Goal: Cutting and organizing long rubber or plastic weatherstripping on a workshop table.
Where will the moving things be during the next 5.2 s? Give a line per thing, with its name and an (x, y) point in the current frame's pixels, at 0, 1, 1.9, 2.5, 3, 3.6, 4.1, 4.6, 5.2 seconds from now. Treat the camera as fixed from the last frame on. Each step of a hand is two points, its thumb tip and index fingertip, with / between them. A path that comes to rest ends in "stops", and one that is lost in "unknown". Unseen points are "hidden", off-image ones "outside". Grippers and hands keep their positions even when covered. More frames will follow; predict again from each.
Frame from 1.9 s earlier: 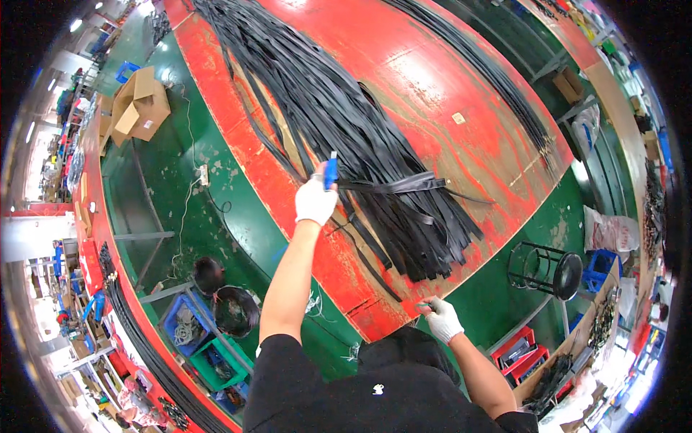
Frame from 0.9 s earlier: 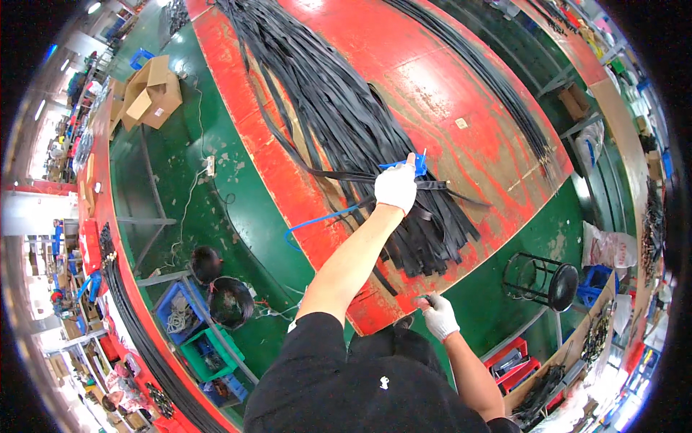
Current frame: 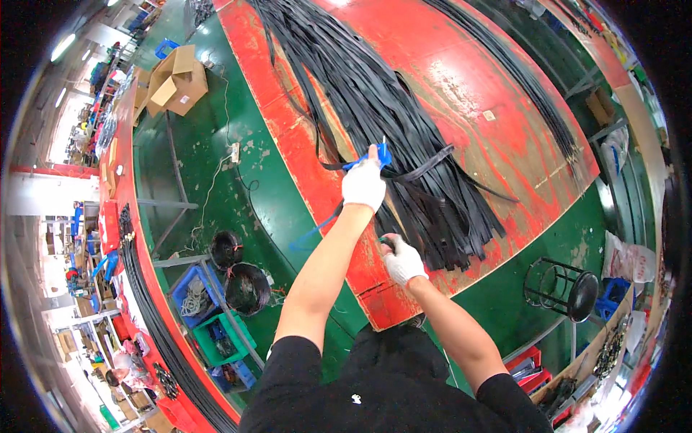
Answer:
blue air blow gun: (383, 155) (352, 189) (388, 268) (323, 243) (359, 263) (349, 252) (389, 255) (375, 278) (388, 266)
long black rubber strip: (318, 141) (316, 143) (348, 203) (328, 187) (334, 206) (331, 186) (356, 201) (367, 218) (366, 217)
thin cord with green hooked end: (386, 241) (410, 186) (424, 250) (429, 220) (459, 257) (482, 320) (432, 316) (423, 303) (410, 301)
small bunch of black rubber strips: (419, 171) (400, 180) hidden hidden hidden hidden hidden hidden hidden
left hand: (376, 175)/(370, 146) (352, 203)/(353, 175) (379, 277)/(389, 258) (332, 253)/(318, 241) (365, 277)/(350, 261) (357, 267)/(345, 257) (395, 267)/(382, 251) (378, 287)/(368, 268) (382, 279)/(384, 259)
right hand: (384, 247)/(386, 238) (406, 191)/(405, 183) (419, 249)/(415, 249) (425, 221)/(425, 208) (452, 262)/(448, 260) (471, 323)/(472, 317) (432, 328)/(429, 314) (424, 313)/(418, 306) (413, 314)/(407, 307)

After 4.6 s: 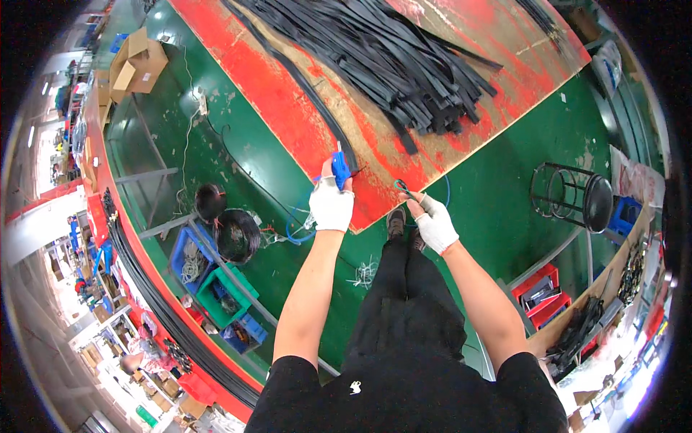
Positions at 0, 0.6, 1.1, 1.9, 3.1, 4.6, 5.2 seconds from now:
blue air blow gun: (341, 169) (355, 153) (348, 154) (345, 147) (361, 150) (342, 152) (338, 151)
thin cord with green hooked end: (405, 191) (389, 191) (372, 187) (365, 165) (370, 168) stops
left hand: (348, 181)/(329, 158) (350, 171)/(348, 147) (351, 168)/(341, 141) (351, 158)/(336, 131) (362, 165)/(355, 134) (360, 163)/(342, 144) (358, 160)/(345, 148)
right hand: (408, 203)/(401, 197) (395, 206)/(388, 200) (386, 200)/(379, 191) (381, 190)/(374, 168) (365, 152)/(355, 154) (370, 155)/(371, 160) (372, 159)/(374, 164)

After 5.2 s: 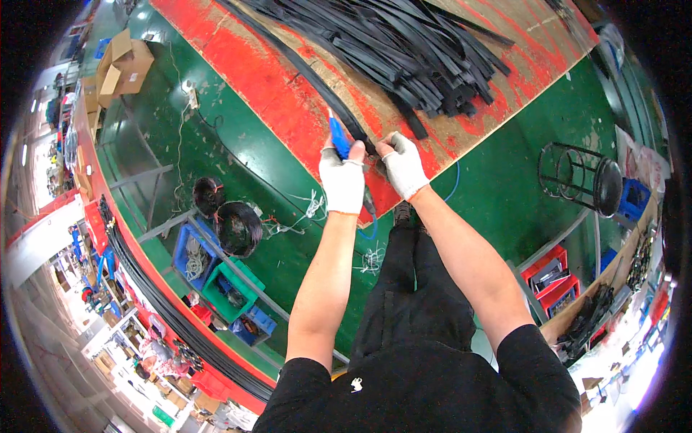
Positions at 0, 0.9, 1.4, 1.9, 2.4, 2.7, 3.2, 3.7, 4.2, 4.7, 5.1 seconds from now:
blue air blow gun: (338, 137) (350, 138) (342, 139) (325, 143) (333, 148) (328, 152) (322, 160) (353, 183) (356, 177) stops
long black rubber strip: (324, 92) (325, 88) (336, 102) (316, 105) (311, 106) (310, 108) (308, 111) (313, 115) stops
thin cord with green hooked end: (375, 154) (376, 157) (384, 158) (367, 161) (366, 161) (363, 165) (357, 156) stops
left hand: (362, 146)/(345, 133) (370, 147)/(349, 130) (365, 153)/(343, 131) (348, 153)/(334, 143) (354, 160)/(340, 143) (352, 161)/(341, 157) (341, 167)/(318, 149) (358, 199)/(337, 172) (362, 194)/(339, 169) (368, 190)/(345, 172) (364, 178)/(339, 161)
right hand: (377, 144)/(378, 149) (378, 147)/(377, 150) (391, 166)/(389, 161) (374, 170)/(372, 167) (368, 168)/(366, 146) (364, 170)/(361, 153) (360, 164)/(354, 155) (362, 160)/(355, 147) stops

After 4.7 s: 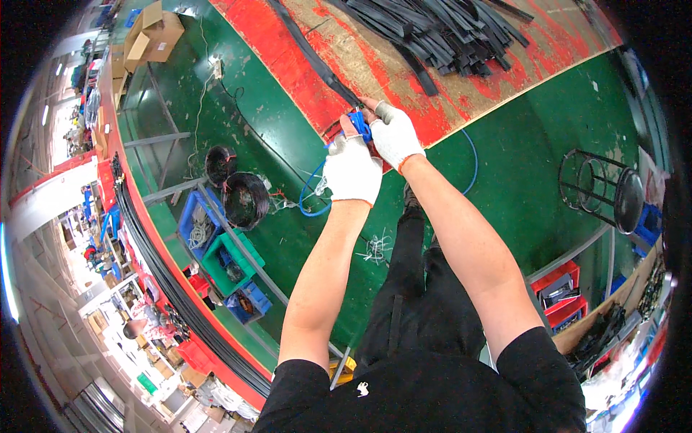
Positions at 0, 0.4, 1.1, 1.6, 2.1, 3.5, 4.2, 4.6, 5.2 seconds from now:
blue air blow gun: (360, 126) (358, 128) (360, 135) (353, 135) (366, 121) (389, 158) (391, 172) (404, 194) (412, 208)
long black rubber strip: (321, 68) (321, 66) (314, 57) (306, 53) (315, 36) (338, 76) (344, 86) (359, 113) (373, 128)
thin cord with green hooked end: (364, 108) (364, 108) (379, 118) (455, 276) (460, 306) (470, 309) (476, 327) stops
left hand: (372, 149)/(348, 125) (369, 136)/(344, 115) (365, 137)/(342, 101) (352, 142)/(330, 100) (364, 128)/(345, 91) (386, 163)/(369, 129) (391, 174)/(373, 148) (404, 205)/(388, 173) (412, 217)/(397, 183)
right hand: (365, 112)/(360, 101) (364, 111)/(359, 100) (378, 122)/(381, 105) (462, 286)/(460, 285) (462, 317)/(459, 314) (474, 318)/(467, 317) (479, 335)/(474, 331) (483, 332)/(479, 326) (480, 331)/(475, 321)

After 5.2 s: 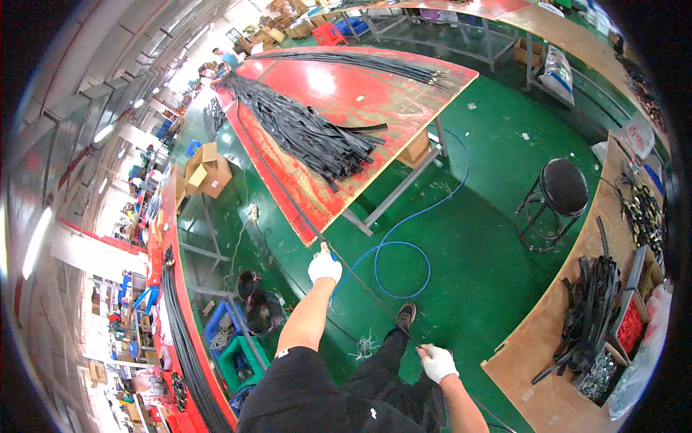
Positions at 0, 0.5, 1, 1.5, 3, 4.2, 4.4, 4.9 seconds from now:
blue air blow gun: (333, 257) (346, 271) (357, 277) (363, 290) (373, 325) (411, 361) (434, 372) (432, 365)
long black rubber strip: (299, 211) (307, 225) (320, 234) (325, 246) (334, 280) (366, 322) (389, 329) (390, 322)
thin cord with green hooked end: (418, 346) (443, 368) (473, 394) (484, 402) (475, 400) outside outside outside
left hand: (332, 260)/(322, 243) (344, 272)/(332, 257) (356, 279)/(344, 265) (361, 293)/(348, 277) (374, 330)/(360, 313) (413, 366)/(396, 350) (435, 379)/(419, 362) (435, 372)/(420, 353)
right hand: (421, 350)/(421, 350) (446, 375)/(448, 375) (475, 401)/(475, 400) (486, 406)/(485, 407) (477, 405)/(477, 405) outside outside outside

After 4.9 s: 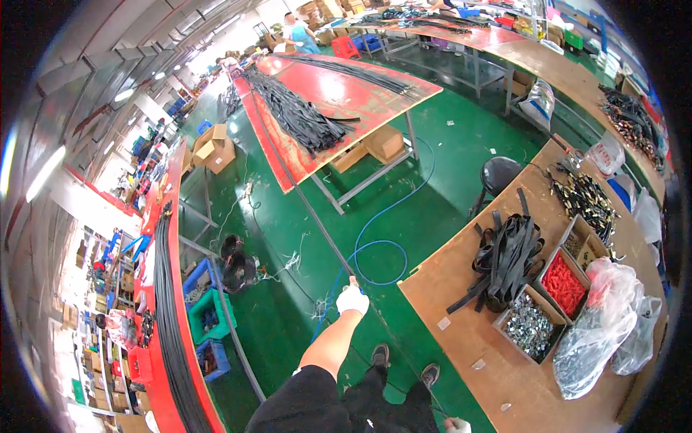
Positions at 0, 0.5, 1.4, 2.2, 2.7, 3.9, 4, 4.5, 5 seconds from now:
blue air blow gun: (360, 289) (361, 277) (366, 240) (359, 226) (356, 226) (358, 238) (362, 234) (368, 237) (369, 237)
long black rubber strip: (330, 241) (325, 227) (327, 204) (327, 192) (326, 191) (326, 200) (329, 197) (335, 198) (336, 198)
thin cord with green hooked end: (446, 416) (428, 383) (398, 263) (398, 265) (382, 252) (381, 256) (381, 243) (388, 247) (380, 233)
left hand: (362, 295)/(351, 276) (362, 278)/(352, 264) (367, 246)/(359, 229) (357, 226)/(351, 217) (354, 228)/(350, 216) (360, 239)/(355, 224) (362, 239)/(355, 223) (366, 242)/(362, 225) (369, 244)/(364, 227)
right hand: (447, 422)/(444, 422) (431, 386)/(427, 391) (403, 265)/(405, 267) (400, 266)/(398, 273) (381, 255)/(380, 260) (383, 254)/(382, 260) (382, 246)/(381, 251) (392, 242)/(387, 252) (380, 226)/(380, 237)

